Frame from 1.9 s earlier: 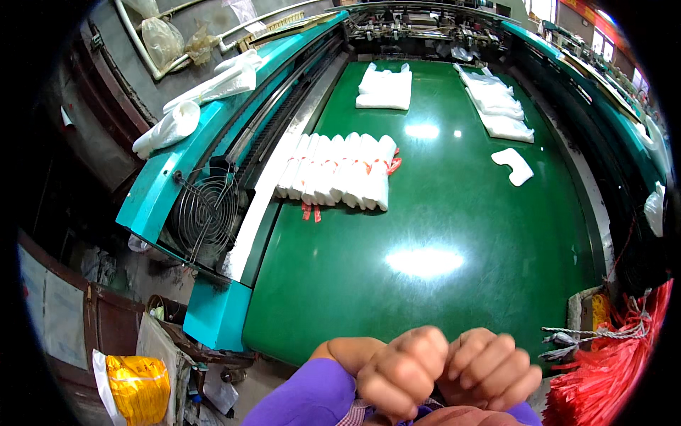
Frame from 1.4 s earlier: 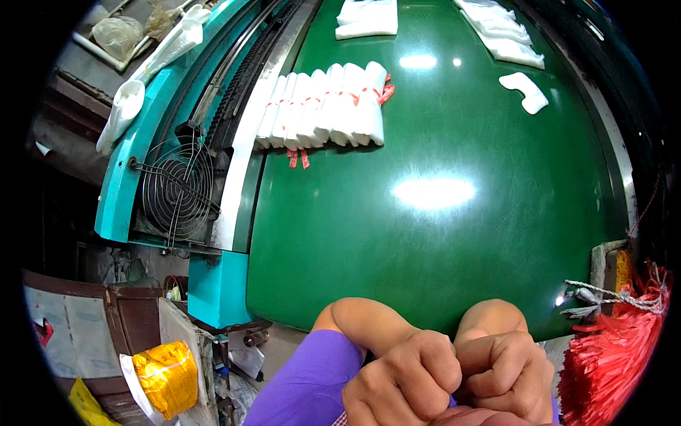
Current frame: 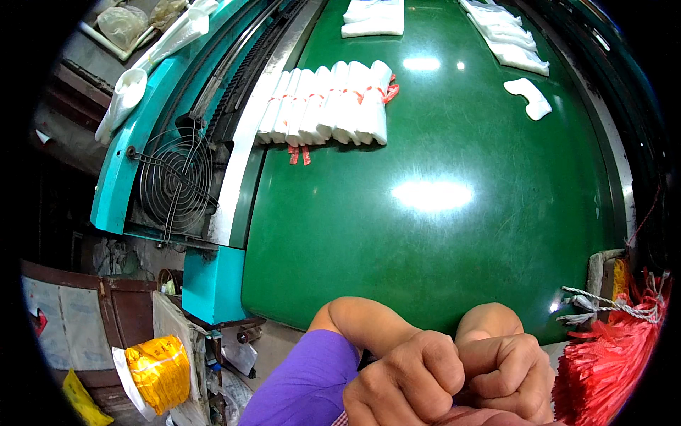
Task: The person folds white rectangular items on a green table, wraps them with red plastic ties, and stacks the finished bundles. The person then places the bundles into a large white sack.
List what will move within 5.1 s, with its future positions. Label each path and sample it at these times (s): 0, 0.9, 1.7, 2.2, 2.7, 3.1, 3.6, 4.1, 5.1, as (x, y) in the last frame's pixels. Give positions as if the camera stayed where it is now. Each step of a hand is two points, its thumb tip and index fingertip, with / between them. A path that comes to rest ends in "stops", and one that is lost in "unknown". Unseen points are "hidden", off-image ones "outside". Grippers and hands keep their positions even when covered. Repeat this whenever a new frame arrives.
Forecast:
left hand: outside/(383, 417) outside/(385, 417) outside/(389, 419) outside/(389, 419) (420, 424)/(387, 415) (420, 424)/(388, 417) (416, 422)/(385, 412) (423, 423)/(388, 418) outside/(430, 410)
right hand: (485, 417)/(488, 410) (480, 419)/(490, 409) (488, 415)/(489, 410) (515, 422)/(505, 410) (516, 422)/(506, 412) (492, 422)/(496, 408) (491, 414)/(493, 408) (513, 420)/(504, 410) outside

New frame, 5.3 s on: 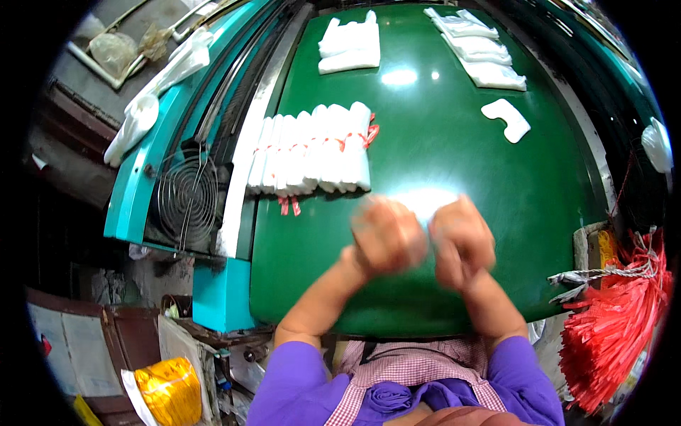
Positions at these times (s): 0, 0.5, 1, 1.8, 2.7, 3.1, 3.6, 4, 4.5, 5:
stack of white plastic bags: (496, 77) (496, 77) (507, 87) (489, 163) (420, 259) (412, 265) (406, 256) (398, 246) (406, 240) (414, 285)
stack of white plastic bags: (480, 51) (480, 51) (478, 56) (470, 116) (466, 127) stops
stack of white plastic bags: (464, 26) (464, 26) (464, 26) (463, 68) hidden hidden hidden (462, 82) stops
left hand: (423, 236)/(413, 228) (361, 182)/(362, 165) (356, 190)/(356, 172) (393, 211)/(383, 181) (367, 302)/(358, 269) (356, 315)/(369, 305) (388, 300)/(399, 288) (403, 266)/(403, 254) (391, 268)/(395, 261) (396, 280)/(410, 277)
right hand: (428, 244)/(433, 231) (489, 106)/(498, 92) (478, 73)/(474, 64) (489, 171)/(486, 166) (439, 339)/(436, 293) (464, 326)/(456, 313) (413, 290)/(419, 286) (411, 285)/(410, 252) (450, 288)/(438, 274) (444, 283)/(427, 268)

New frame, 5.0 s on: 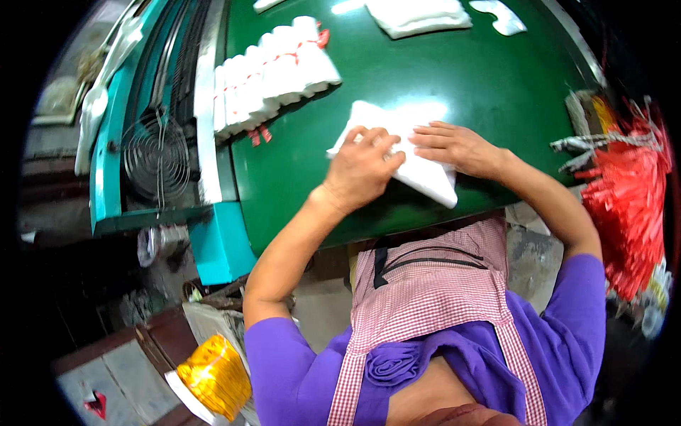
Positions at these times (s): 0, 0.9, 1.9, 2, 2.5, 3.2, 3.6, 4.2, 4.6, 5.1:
stack of white plastic bags: (402, 155) (417, 170) (414, 174) (414, 179) (417, 191) (431, 161) (384, 133) (364, 46) stops
stack of white plastic bags: (420, 15) (420, 15) (420, 15) (420, 15) (420, 15) (420, 15) (420, 15) (409, 5) (436, 2) (386, 121)
red plastic tie: hidden hidden (429, 128) (423, 132) (343, 140) (382, 179) (386, 125) (355, 43) stops
left hand: (385, 167)/(399, 159) (397, 180)/(391, 158) (396, 173)/(398, 159) (399, 176)/(402, 164) (376, 172)/(379, 164) (391, 170)/(390, 167) (321, 125)/(318, 120) (321, 130)/(319, 124) (342, 127)/(319, 105) (356, 189)/(334, 159)
right hand: (439, 162)/(416, 150) (542, 152)/(541, 151) (421, 210)/(419, 206) (417, 194)/(412, 194) (402, 192)/(397, 181) (398, 174)/(400, 169) (404, 151)/(388, 110) (427, 26)/(400, 12) (444, 1)/(437, 0) (431, 150)/(422, 113)

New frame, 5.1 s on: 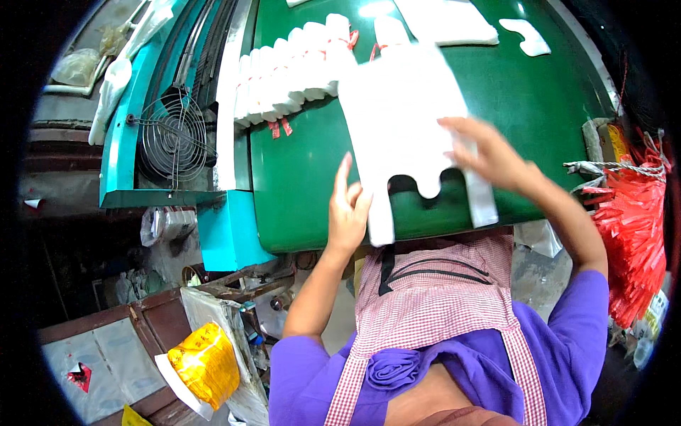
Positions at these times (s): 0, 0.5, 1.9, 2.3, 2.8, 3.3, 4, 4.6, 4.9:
stack of white plastic bags: (408, 128) (404, 151) (394, 138) (405, 195) (411, 200) (415, 194) (392, 225) (421, 197) (423, 200)
red plastic tie: hidden hidden hidden hidden hidden hidden (469, 176) (381, 164) (382, 161)
left hand: (370, 193)/(350, 161) (378, 232)/(384, 222) (379, 188)/(386, 173) (386, 214)/(393, 206) (388, 231)/(399, 211) (395, 204)/(394, 180) (377, 229)/(385, 206) (403, 192)/(407, 178) (402, 188)/(401, 187)
right hand: (448, 160)/(441, 123) (486, 213)/(463, 207) (451, 189)/(431, 181) (442, 205)/(419, 197) (439, 241)/(437, 201) (503, 161)/(503, 158) (410, 263)/(410, 258) (422, 210)/(417, 203) (411, 208)/(410, 212)

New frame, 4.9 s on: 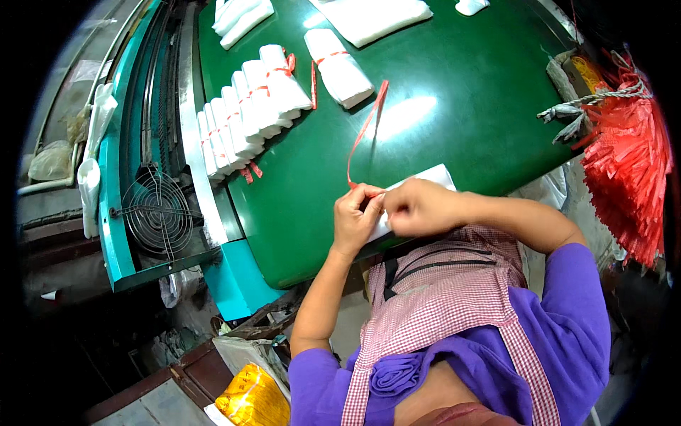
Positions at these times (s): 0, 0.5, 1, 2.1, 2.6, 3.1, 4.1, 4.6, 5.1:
stack of white plastic bags: (402, 202) (384, 194) (368, 195) (309, 51) stops
stack of white plastic bags: (375, 17) (375, 17) (375, 17) (364, 11) (432, 102) (375, 147) (377, 140) (375, 138) (368, 111)
red plastic tie: (351, 176) (405, 230) (367, 180) (303, 42) stops
left hand: (380, 194)/(379, 194) (394, 225)/(390, 224) (316, 168)/(313, 169) (302, 168)/(302, 170) (340, 173)/(321, 154) (346, 218)/(331, 198) (400, 213)/(404, 195) (404, 201)/(407, 182) (382, 158)/(382, 138)
right hand: (392, 214)/(392, 217) (391, 209)/(377, 204) (397, 187)/(369, 171) (373, 52)/(370, 42) (458, 125)/(440, 116) (449, 192)/(424, 152) (406, 169)/(392, 142) (407, 160)/(394, 135) (403, 163)/(387, 127)

